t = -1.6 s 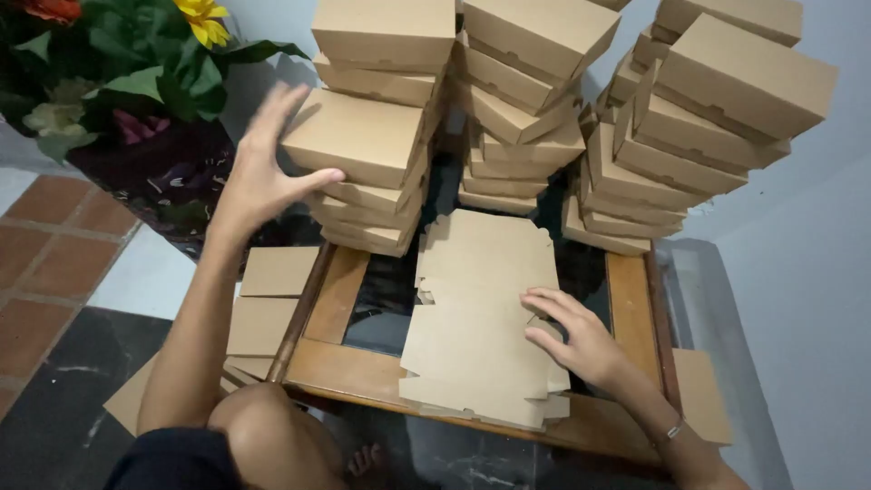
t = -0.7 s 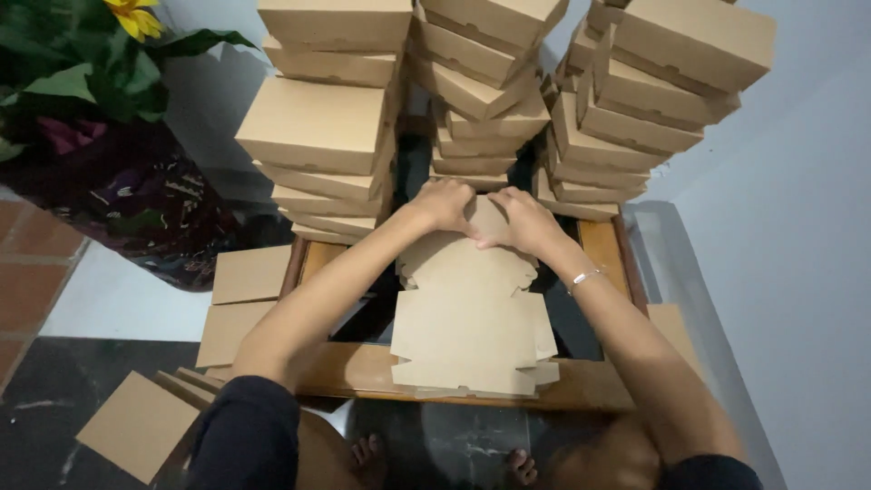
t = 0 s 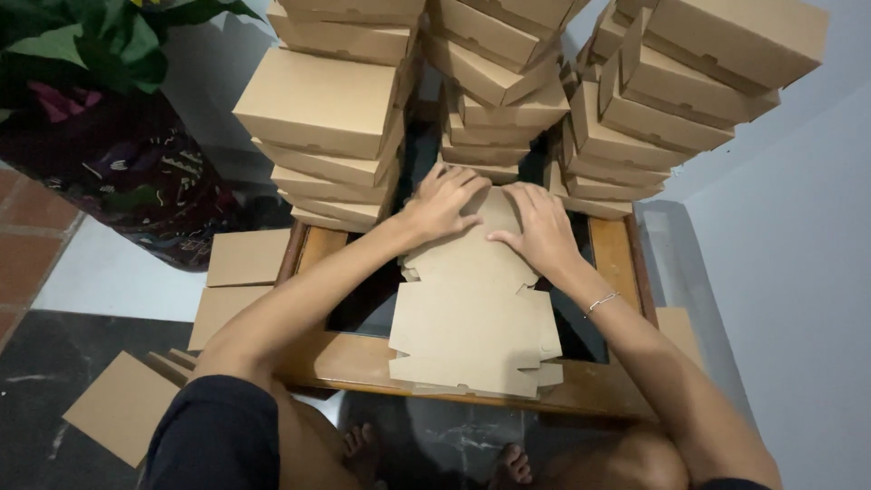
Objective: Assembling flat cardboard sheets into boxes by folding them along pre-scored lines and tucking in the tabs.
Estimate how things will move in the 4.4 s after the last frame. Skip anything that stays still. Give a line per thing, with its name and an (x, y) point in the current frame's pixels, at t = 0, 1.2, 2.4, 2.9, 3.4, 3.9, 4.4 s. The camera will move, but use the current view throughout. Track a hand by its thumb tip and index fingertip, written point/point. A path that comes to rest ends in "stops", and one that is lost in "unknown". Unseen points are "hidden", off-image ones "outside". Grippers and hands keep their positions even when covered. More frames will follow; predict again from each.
left hand: (479, 223)/(485, 184) (486, 192)/(488, 198) (469, 196)/(475, 194) (460, 205)/(461, 214) (470, 205)/(466, 215) (474, 213)/(469, 214) (469, 233)/(466, 224)
right hand: (488, 239)/(502, 187) (511, 193)/(510, 189) (498, 217)/(496, 191) (502, 220)/(507, 213) (503, 219)/(495, 214) (506, 226)/(497, 217) (505, 237)/(499, 227)

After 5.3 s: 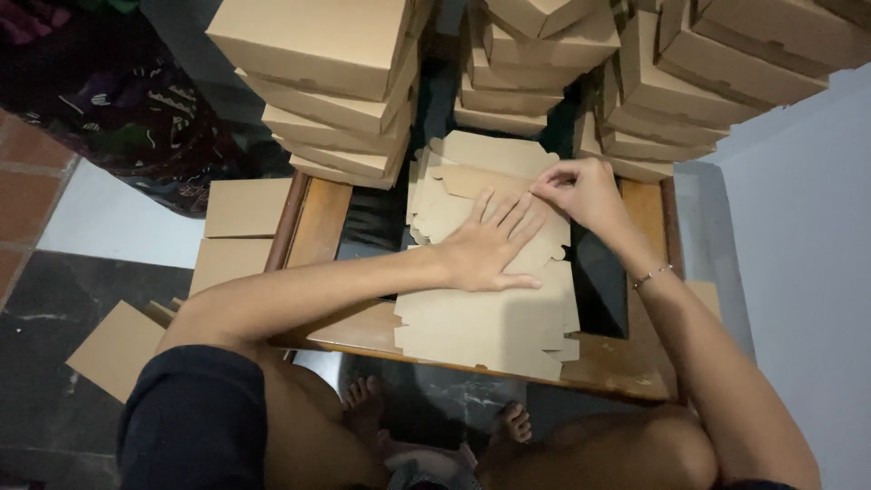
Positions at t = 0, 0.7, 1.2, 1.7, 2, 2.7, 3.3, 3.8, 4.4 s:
left hand: (536, 284)/(539, 217) (536, 291)/(540, 221) (529, 292)/(538, 223) (524, 293)/(518, 245) (532, 288)/(517, 257) (534, 283)/(543, 230) (527, 283)/(544, 229) (523, 295)/(543, 238) (519, 329)/(543, 268)
right hand: (532, 191)/(539, 185) (530, 189)/(544, 181) (494, 188)/(510, 182) (434, 175)/(453, 166) (426, 175)/(451, 164) (473, 176)/(501, 166) (515, 181)/(547, 181) (543, 184)/(572, 183) (468, 175)/(494, 166)

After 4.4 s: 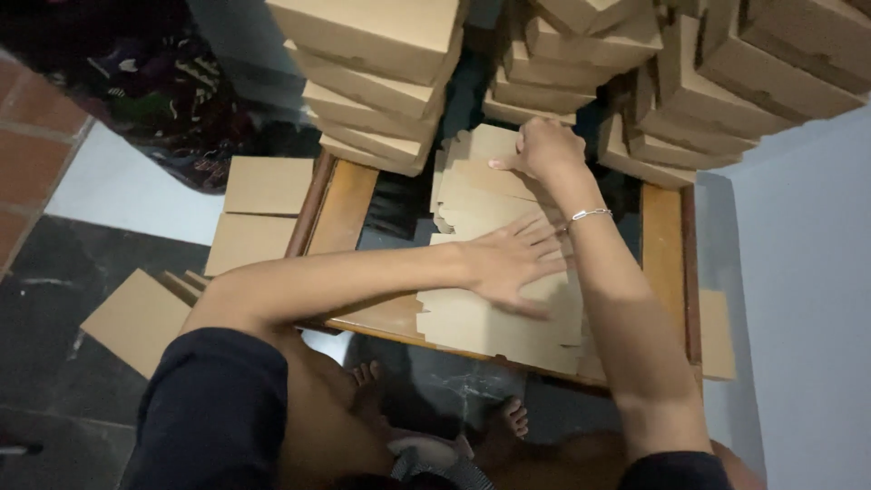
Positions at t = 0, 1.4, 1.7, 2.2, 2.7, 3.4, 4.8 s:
flat die-cut cardboard box sheet: (506, 261) (512, 245) (514, 241) (509, 253) stops
left hand: (550, 323)/(574, 264) (551, 316)/(584, 263) (547, 301)/(572, 247) (553, 290)/(557, 239) (557, 287)/(550, 242) (556, 293)/(550, 261) (536, 199)/(541, 179)
right hand: (497, 166)/(524, 160) (569, 150)/(563, 147) (596, 144)/(585, 137) (557, 175)/(552, 175) (555, 217)/(549, 187) (534, 221)/(533, 212) (535, 263)/(529, 213)

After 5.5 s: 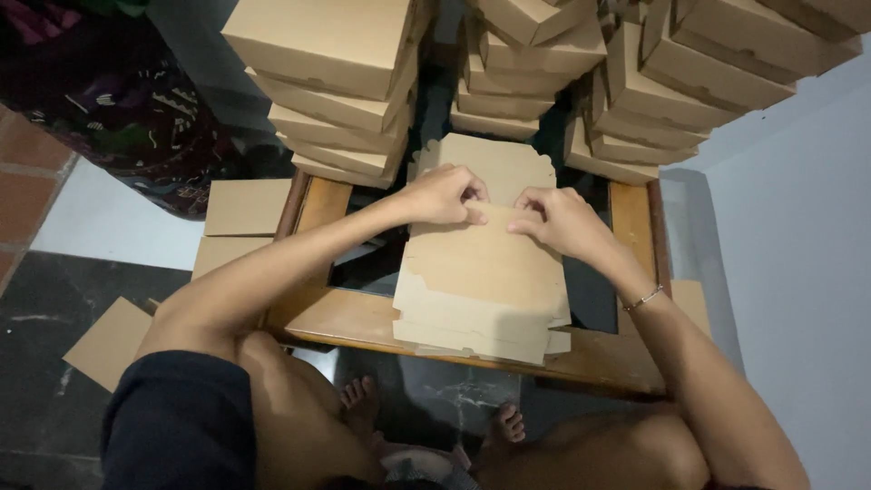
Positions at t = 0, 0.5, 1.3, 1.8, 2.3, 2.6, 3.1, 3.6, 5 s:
left hand: (480, 222)/(478, 212) (482, 203)/(482, 206) (485, 204)/(482, 205) (525, 269)/(522, 212) (529, 310)/(554, 256) (528, 321)/(559, 266) (529, 322)/(559, 268) (526, 325)/(544, 278) (529, 320)/(559, 268)
right hand: (509, 235)/(520, 219) (518, 210)/(521, 204) (521, 217)/(526, 207) (530, 221)/(543, 207) (549, 222)/(567, 216) (536, 214)/(553, 209) (494, 207)/(509, 201) (446, 201)/(467, 195) (554, 219)/(575, 219)

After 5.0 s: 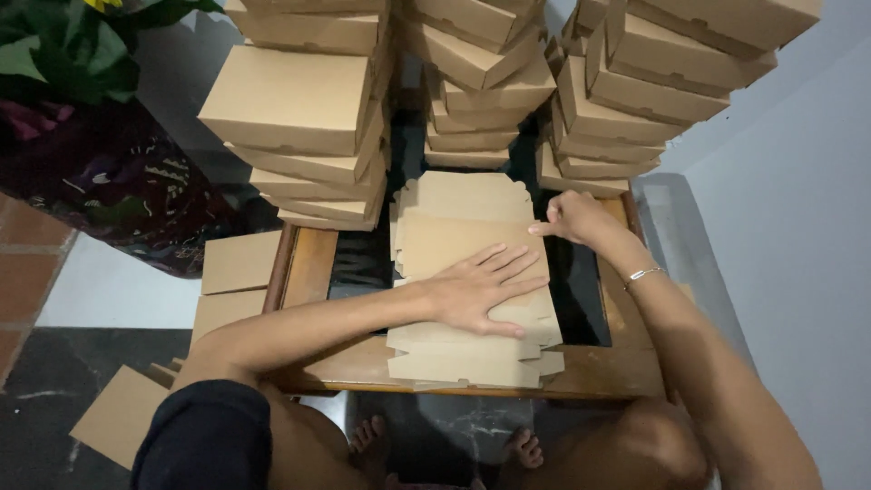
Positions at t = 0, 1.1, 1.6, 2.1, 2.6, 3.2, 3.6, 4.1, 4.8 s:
left hand: (518, 335)/(542, 281) (505, 285)/(516, 281) (516, 222)/(515, 183) (509, 209)/(510, 180) (468, 207)/(472, 179) (444, 217)/(454, 179) (463, 206)/(471, 179) (517, 211)/(522, 181) (502, 209)/(501, 178)
right hand: (534, 233)/(556, 231) (443, 212)/(470, 206) (497, 266)/(527, 259) (500, 267)/(529, 260) (498, 268)/(526, 261) (499, 266)/(527, 262) (500, 266)/(528, 261) (499, 266)/(533, 263) (498, 267)/(534, 266)

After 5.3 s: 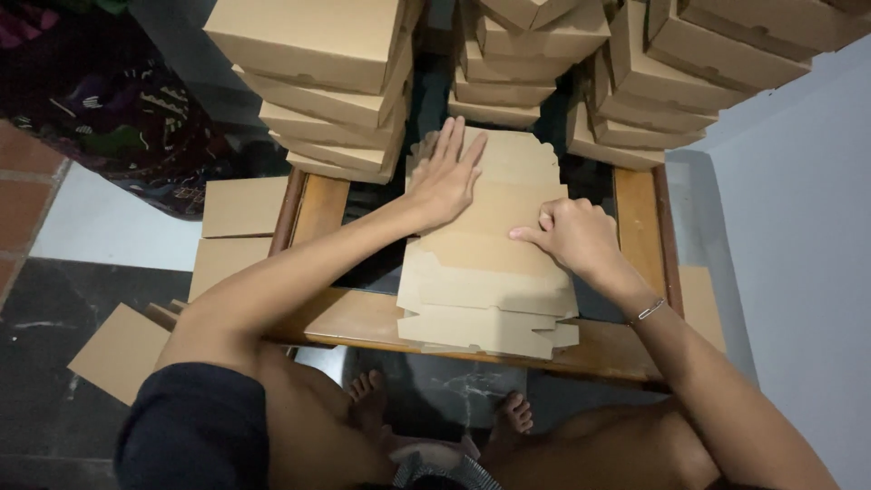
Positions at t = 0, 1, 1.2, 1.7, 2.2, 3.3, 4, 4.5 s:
left hand: (477, 166)/(481, 136) (483, 251)/(523, 177) (475, 280)/(520, 194) (480, 221)/(521, 163) (504, 164)/(504, 162) (521, 167)/(515, 177) (511, 163)/(511, 175) (504, 198)/(520, 182)
right hand: (516, 240)/(554, 243) (566, 207)/(586, 220) (559, 232)/(575, 225) (605, 181)/(600, 185) (545, 242)/(544, 229) (475, 244)/(486, 199) (472, 249)/(506, 239) (465, 297)/(509, 298)

